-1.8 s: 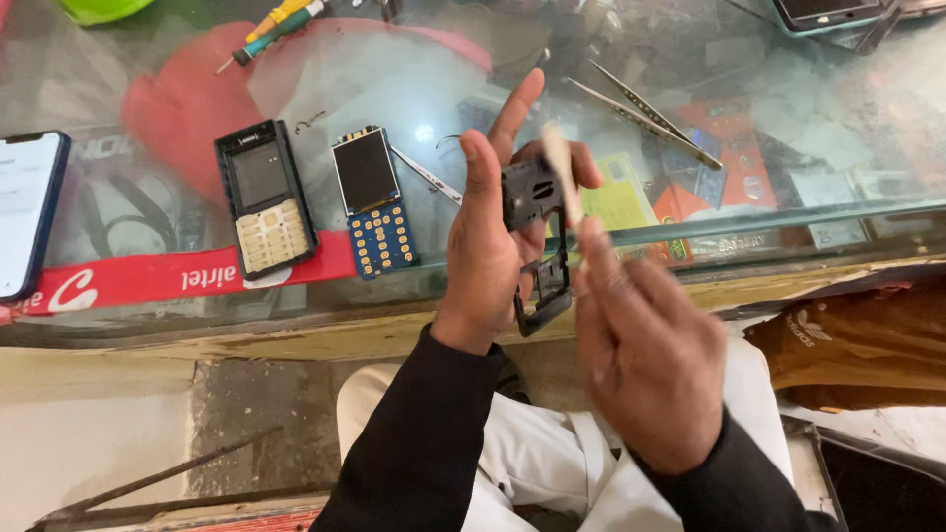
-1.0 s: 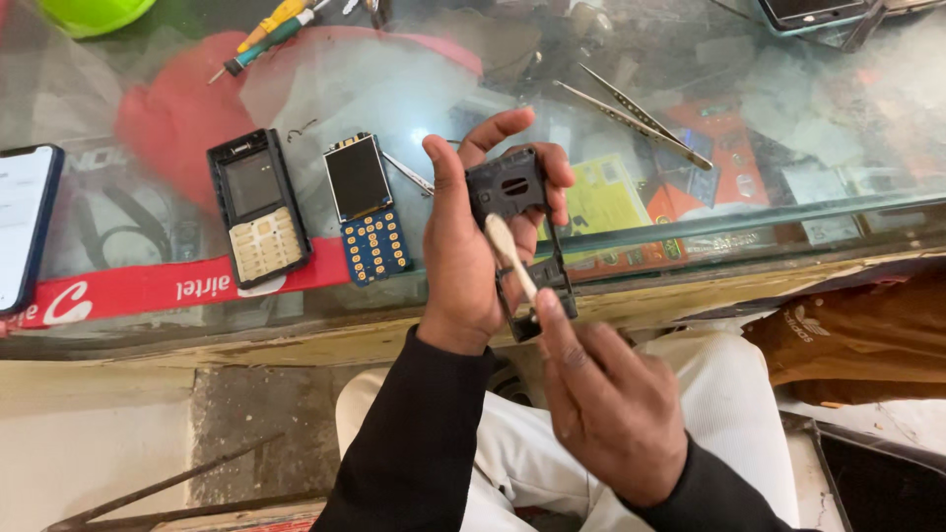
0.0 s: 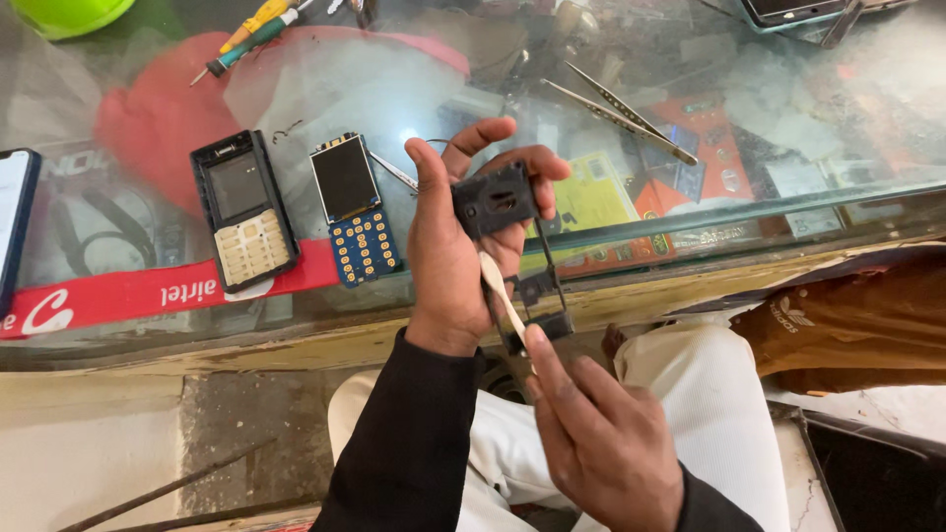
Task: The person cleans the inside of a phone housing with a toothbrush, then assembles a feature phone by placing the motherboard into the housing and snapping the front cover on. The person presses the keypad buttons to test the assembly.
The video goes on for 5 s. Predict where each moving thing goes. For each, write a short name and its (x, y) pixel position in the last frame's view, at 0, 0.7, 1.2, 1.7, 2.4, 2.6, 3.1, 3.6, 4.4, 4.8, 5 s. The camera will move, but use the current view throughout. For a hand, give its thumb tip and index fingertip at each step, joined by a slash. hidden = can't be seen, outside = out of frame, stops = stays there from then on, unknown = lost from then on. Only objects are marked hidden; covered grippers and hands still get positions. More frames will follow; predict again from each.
black plastic phone housing frame: (513, 254) (532, 223) (546, 238) (522, 214) (510, 218) (513, 216) (513, 216) (505, 213) (523, 214) (513, 210) (508, 210)
cream toothbrush: (522, 332) (599, 338) (568, 274) (596, 321) (557, 329) (541, 247) (542, 264) (540, 280) (534, 300) (561, 252) (578, 319)
left hand: (403, 149)/(504, 135) (459, 133)/(512, 152) (486, 136)/(527, 177) (463, 80)/(509, 145) (455, 94)/(503, 151) (452, 100)/(502, 154) (450, 96)/(502, 150) (444, 89)/(497, 140) (453, 90)/(491, 156) (440, 82)/(486, 146) (429, 75)/(478, 147)
right hand: (535, 385)/(532, 327) (610, 393)/(620, 335) (595, 336)/(601, 281) (612, 371)/(618, 318) (566, 379)/(568, 319) (557, 315)/(561, 257) (555, 332)/(559, 273) (556, 344)/(556, 286) (547, 357)/(545, 299) (579, 318)/(583, 260) (594, 368)/(593, 313)

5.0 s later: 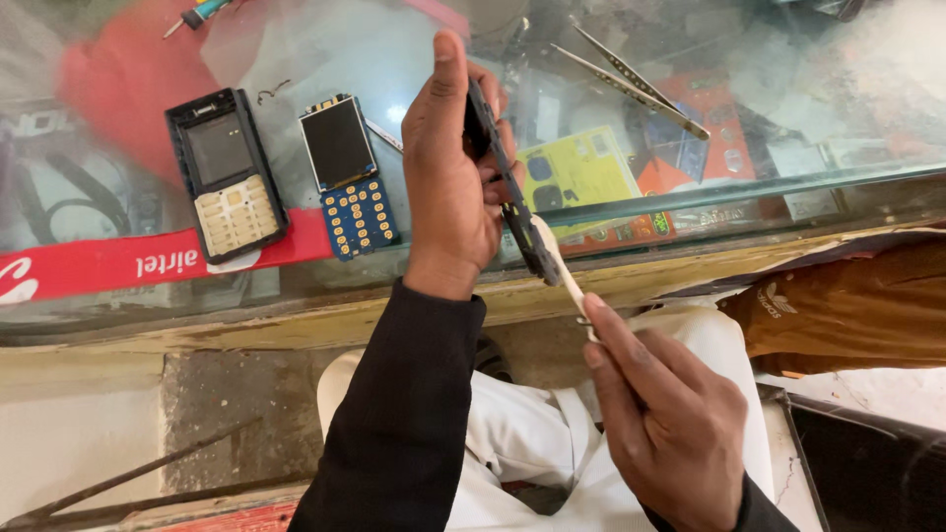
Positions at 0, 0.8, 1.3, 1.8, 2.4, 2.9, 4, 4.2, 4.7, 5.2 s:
black plastic phone housing frame: (510, 183) (519, 198) (523, 197) (516, 187) (491, 190) (494, 191) (497, 181) stops
cream toothbrush: (578, 299) (563, 257) (571, 275) (648, 312) (576, 224) (537, 308) (552, 328) (544, 302) (547, 314) (540, 324)
left hand: (430, 31)/(480, 116) (459, 35)/(501, 124) (473, 48)/(498, 139) (446, 64)/(494, 121) (425, 90)/(445, 91) (391, 86)/(465, 79) (403, 61)/(459, 90) (403, 66)/(459, 92) (414, 64)/(461, 93) (412, 61)/(457, 94)
right hand: (593, 349)/(594, 293) (584, 319)/(588, 264) (588, 333)/(588, 276) (659, 356)/(672, 303) (567, 265)/(561, 233) (557, 346)/(556, 300) (569, 368)/(570, 328) (559, 350)/(562, 309) (560, 360)/(561, 318) (560, 374)/(554, 327)

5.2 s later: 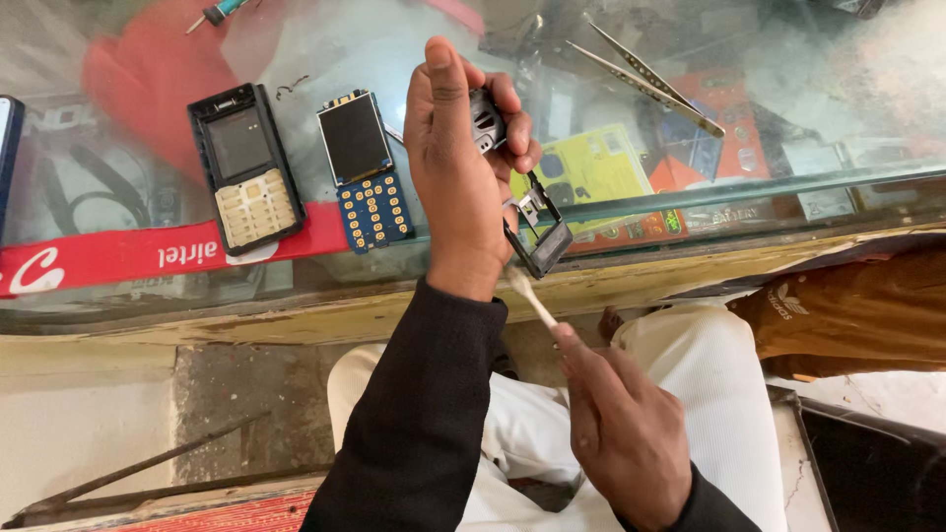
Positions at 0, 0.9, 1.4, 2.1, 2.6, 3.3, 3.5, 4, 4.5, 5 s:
black plastic phone housing frame: (513, 182) (514, 184) (542, 162) (533, 159) (537, 159) (537, 161) (539, 161) (538, 159) (548, 171) (550, 182)
cream toothbrush: (550, 321) (619, 287) (671, 240) (596, 327) (597, 320) (577, 208) (589, 247) (601, 289) (652, 283) (595, 151)
left hand: (428, 57)/(472, 91) (414, 68)/(479, 79) (466, 71)/(522, 66) (485, 55)/(509, 75) (489, 57)/(511, 70) (494, 54)/(512, 83) (487, 65)/(502, 79) (496, 63)/(511, 76) (514, 72)/(527, 84) (519, 82)/(544, 84)
right hand: (569, 371)/(564, 323) (627, 325)/(634, 278) (596, 249)/(608, 231) (600, 375)/(619, 323) (595, 368)/(616, 318) (587, 277)/(592, 215) (595, 314)/(604, 247) (603, 342)/(612, 282) (654, 332)/(679, 274) (601, 211)/(617, 148)

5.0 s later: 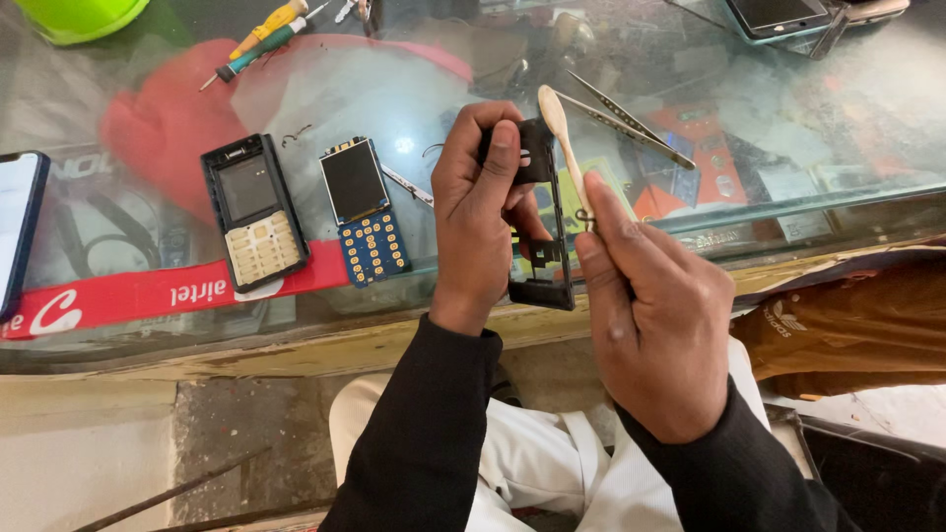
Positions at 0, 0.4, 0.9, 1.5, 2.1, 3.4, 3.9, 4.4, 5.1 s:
black plastic phone housing frame: (538, 214) (545, 207) (574, 202) (577, 205) (523, 193) (552, 174) (551, 188) stops
cream toothbrush: (578, 185) (616, 262) (629, 206) (607, 214) (629, 305) (615, 169) (659, 247) (555, 289) (621, 300)
left hand: (505, 125)/(529, 126) (526, 157)/(531, 125) (587, 192)/(571, 164) (590, 191)/(580, 171) (504, 130)/(492, 137) (558, 133)/(525, 76) (495, 109)/(542, 133) (486, 108)/(550, 146) (483, 108)/(551, 140)
right hand: (587, 240)/(598, 182) (627, 305)/(636, 242) (632, 262)/(654, 204) (614, 269)/(633, 206) (634, 349)/(648, 293) (630, 218)/(623, 180) (646, 286)/(676, 226) (560, 322)/(578, 275) (608, 321)/(640, 268)

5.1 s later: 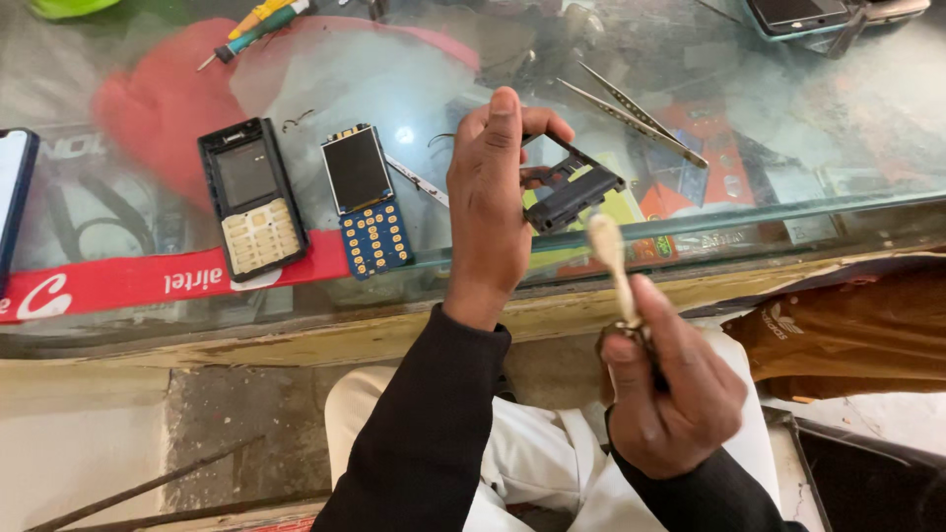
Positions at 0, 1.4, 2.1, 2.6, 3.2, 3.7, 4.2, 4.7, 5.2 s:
black plastic phone housing frame: (565, 182) (600, 155) (598, 152) (601, 147) (630, 169) (570, 191) (541, 439) (558, 436) (566, 432)
cream toothbrush: (627, 300) (617, 232) (643, 219) (712, 210) (759, 180) (679, 224) (585, 137) (581, 163) (581, 163)
blue phone motherboard with screen: (367, 201) (367, 201) (367, 201) (367, 201) (367, 201) (367, 201) (367, 201) (367, 201) (393, 189)
left hand: (492, 97)/(559, 134) (590, 176)/(591, 150) (602, 177)/(592, 151) (603, 173)/(593, 146) (575, 173)/(531, 99) (553, 210)/(503, 135) (531, 425)/(519, 391) (553, 425)/(548, 398) (562, 423)/(554, 394)
right hand: (612, 320)/(647, 268) (605, 277)/(631, 221) (628, 266)/(655, 210) (684, 238)/(722, 186) (695, 215)/(686, 229) (672, 254)/(679, 227) (609, 162)/(607, 120) (391, 158)/(432, 106) (411, 167)/(465, 131)

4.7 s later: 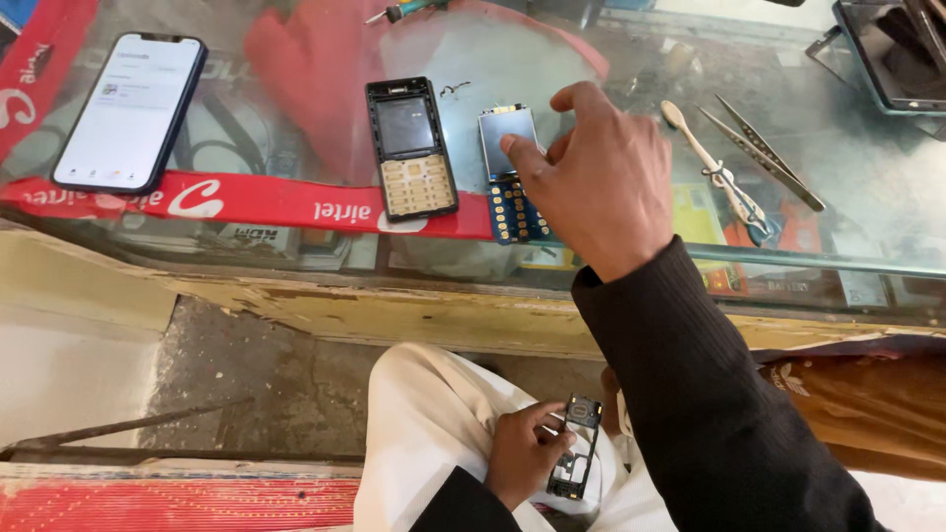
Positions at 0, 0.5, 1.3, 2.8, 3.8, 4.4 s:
black plastic phone housing frame: (573, 448) (582, 445) (582, 442) (588, 393) (629, 409) (641, 464)
blue phone motherboard with screen: (513, 174) (518, 171) (559, 162) (678, 437) (677, 446) (698, 477)
left hand: (571, 436)/(567, 409) (580, 435)/(575, 406) (578, 431)/(572, 402) (572, 393)/(568, 347) (615, 418)/(616, 362) (620, 407)/(624, 382)
right hand: (512, 143)/(560, 104) (515, 157)/(571, 135) (560, 147)/(579, 97) (699, 431)/(653, 382) (676, 449)/(697, 388) (709, 485)/(712, 415)

